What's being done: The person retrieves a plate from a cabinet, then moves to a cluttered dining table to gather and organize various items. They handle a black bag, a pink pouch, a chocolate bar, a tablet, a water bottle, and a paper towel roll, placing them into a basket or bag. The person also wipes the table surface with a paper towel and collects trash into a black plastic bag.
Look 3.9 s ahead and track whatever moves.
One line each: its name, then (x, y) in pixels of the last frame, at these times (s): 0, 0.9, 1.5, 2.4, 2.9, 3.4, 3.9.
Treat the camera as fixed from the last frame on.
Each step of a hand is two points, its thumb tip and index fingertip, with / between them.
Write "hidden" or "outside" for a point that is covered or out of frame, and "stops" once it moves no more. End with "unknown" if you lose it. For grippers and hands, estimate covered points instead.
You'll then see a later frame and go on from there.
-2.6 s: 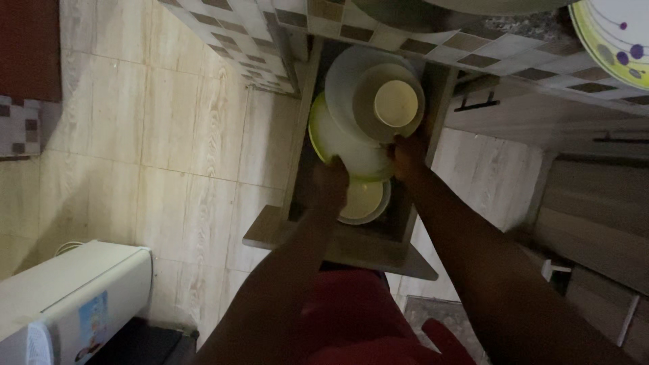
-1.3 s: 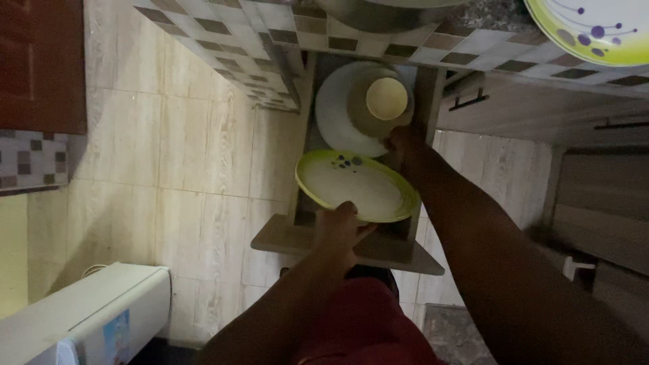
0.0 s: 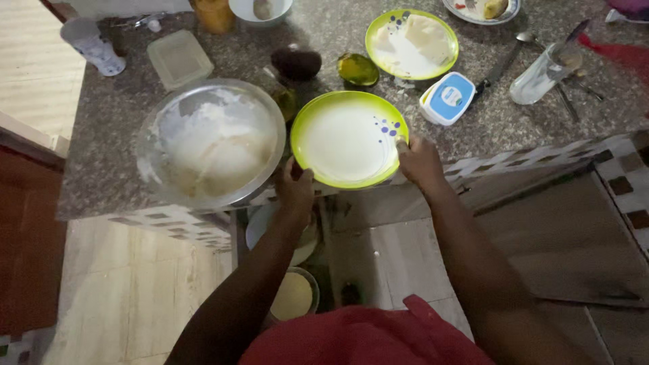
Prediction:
green-rimmed white plate: (350, 139) (356, 137) (233, 113) outside outside outside outside
left hand: (311, 168)/(299, 156) (323, 163)/(301, 143) (166, 183)/(134, 165) outside outside outside outside
right hand: (398, 139)/(402, 144) (402, 132)/(402, 133) (294, 105)/(291, 102) outside outside outside outside

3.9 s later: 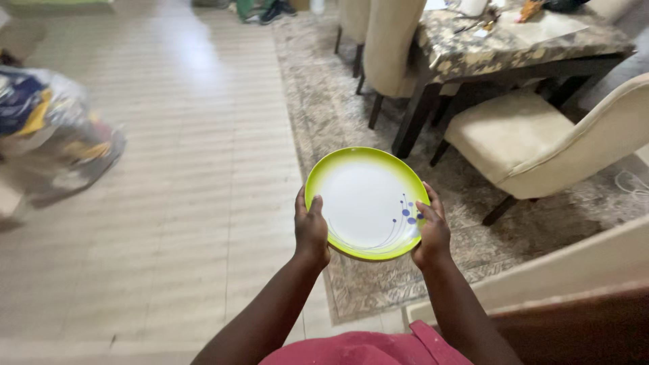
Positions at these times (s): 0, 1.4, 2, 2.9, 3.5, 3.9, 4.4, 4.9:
green-rimmed white plate: (367, 203) (459, 49) (455, 42) stops
left hand: (318, 199)/(308, 188) (437, 34)/(429, 40) (437, 32)/(430, 36) outside outside outside outside outside
right hand: (419, 205)/(422, 185) (492, 50)/(492, 51) (481, 45)/(479, 47) outside outside outside unknown

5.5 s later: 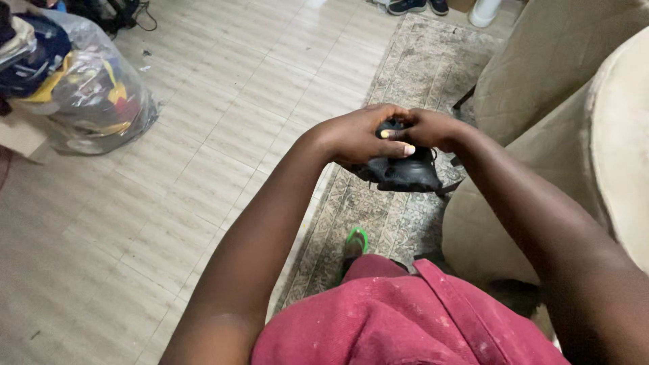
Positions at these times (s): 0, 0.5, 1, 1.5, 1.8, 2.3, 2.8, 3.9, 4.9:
pair of black shoes: (404, 167) (406, 37) outside outside outside outside hidden hidden hidden
left hand: (406, 150)/(402, 111) (414, 20)/(410, 12) outside outside outside outside outside outside outside
right hand: (389, 135)/(387, 129) (405, 44)/(405, 42) outside outside outside outside outside outside outside

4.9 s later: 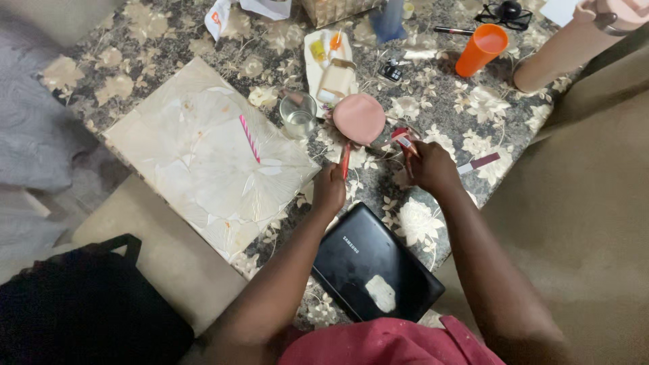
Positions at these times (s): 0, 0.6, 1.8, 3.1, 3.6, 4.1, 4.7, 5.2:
red coffee sachets: (346, 160) (352, 134) (364, 106) (315, 62) (343, 87) (333, 92) stops
round pink pouch with strap: (358, 119) (358, 119) hidden (351, 138) (362, 148) stops
white floral ceramic tray: (331, 69) (331, 69) (331, 69) (351, 50) (338, 52) stops
small orange dropper bottle: (336, 42) (336, 42) (336, 42) (336, 42) (372, 39) (367, 37) hidden hidden
small yellow dropper bottle: (318, 50) (318, 50) (318, 50) (318, 50) (318, 50) (318, 50) (354, 20) (351, 19)
left hand: (344, 164)/(343, 173) (364, 146)/(371, 148) (382, 121)/(371, 130) (311, 58)/(331, 77) (360, 102)/(355, 102) (349, 115)/(334, 101) stops
right hand: (411, 159)/(411, 152) (386, 194)/(386, 195) (372, 136)/(372, 131) (348, 87)/(348, 95) (382, 45)/(368, 34) (371, 43)/(373, 30) (358, 26)/(349, 15) (352, 29)/(348, 15)

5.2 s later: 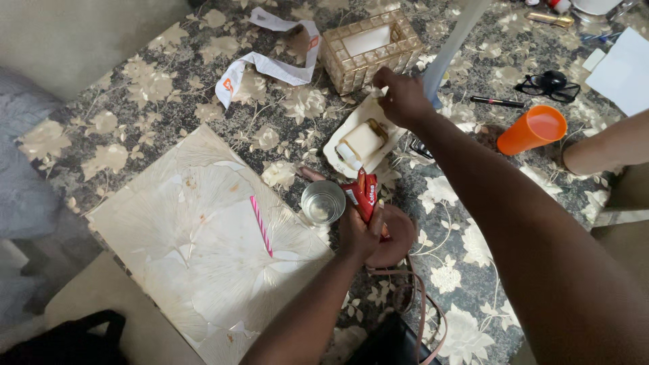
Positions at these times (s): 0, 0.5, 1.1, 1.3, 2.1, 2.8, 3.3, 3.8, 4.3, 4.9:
red coffee sachets: (363, 197) (363, 198) (362, 199) (363, 198) (363, 199) (363, 198) (363, 185) (363, 182) (362, 191) (360, 192)
small orange dropper bottle: hidden (400, 103) (404, 87) (400, 104) (402, 108) stops
square beige perfume bottle: (363, 141) (363, 141) (363, 141) (363, 141) (363, 141) (357, 142) (366, 134) (375, 126) (381, 124) (381, 124)
small clear bottle with white cap: (349, 155) (349, 155) (349, 155) (349, 155) (349, 155) (349, 155) (349, 155) (349, 155) (353, 146) (363, 138)
left hand: (379, 207)/(362, 188) (379, 209)/(360, 188) (378, 208)/(363, 191) (377, 208)/(362, 190) (380, 208)/(364, 188) (379, 208)/(361, 186) (383, 196)/(370, 187) (385, 192)/(367, 180) (381, 197)/(369, 187) (378, 201)/(361, 186)
right hand: (376, 101)/(372, 87) (392, 112)/(395, 87) (397, 99)/(405, 95) (394, 110)/(407, 100) (374, 111)/(369, 94) (377, 158)/(343, 128) (377, 138)/(357, 125) (370, 140)/(379, 112) (354, 162)/(370, 154) (359, 144)/(364, 134)

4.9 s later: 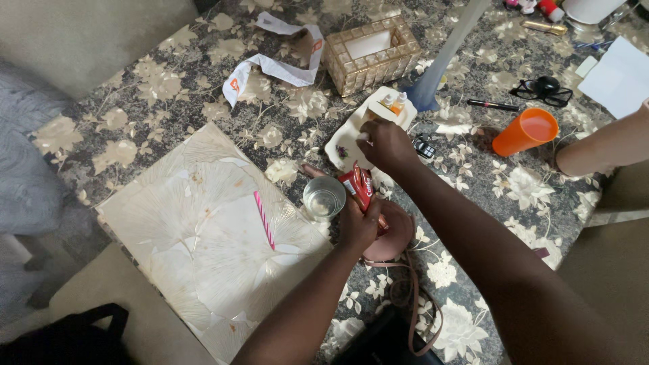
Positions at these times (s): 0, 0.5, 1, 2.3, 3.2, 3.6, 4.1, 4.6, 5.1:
tall blue glass vase: (438, 65) (438, 65) (447, 54) (469, 26) stops
gold tissue box: (372, 55) (372, 55) (372, 55) (370, 52) (444, 78) stops
left hand: (377, 197)/(361, 182) (376, 200)/(360, 180) (376, 205)/(357, 182) (376, 209)/(367, 197) (376, 208)/(366, 195) (377, 206)/(365, 193) (376, 208)/(365, 194) (377, 207)/(360, 185) (376, 206)/(358, 183)
right hand: (359, 142)/(364, 133) (374, 147)/(385, 146) (438, 63)/(462, 48) (402, 70)/(396, 43) (444, 100)/(459, 84) (422, 132)/(428, 136) (423, 110)/(424, 116) (415, 166)/(425, 158) (399, 160)/(405, 153)

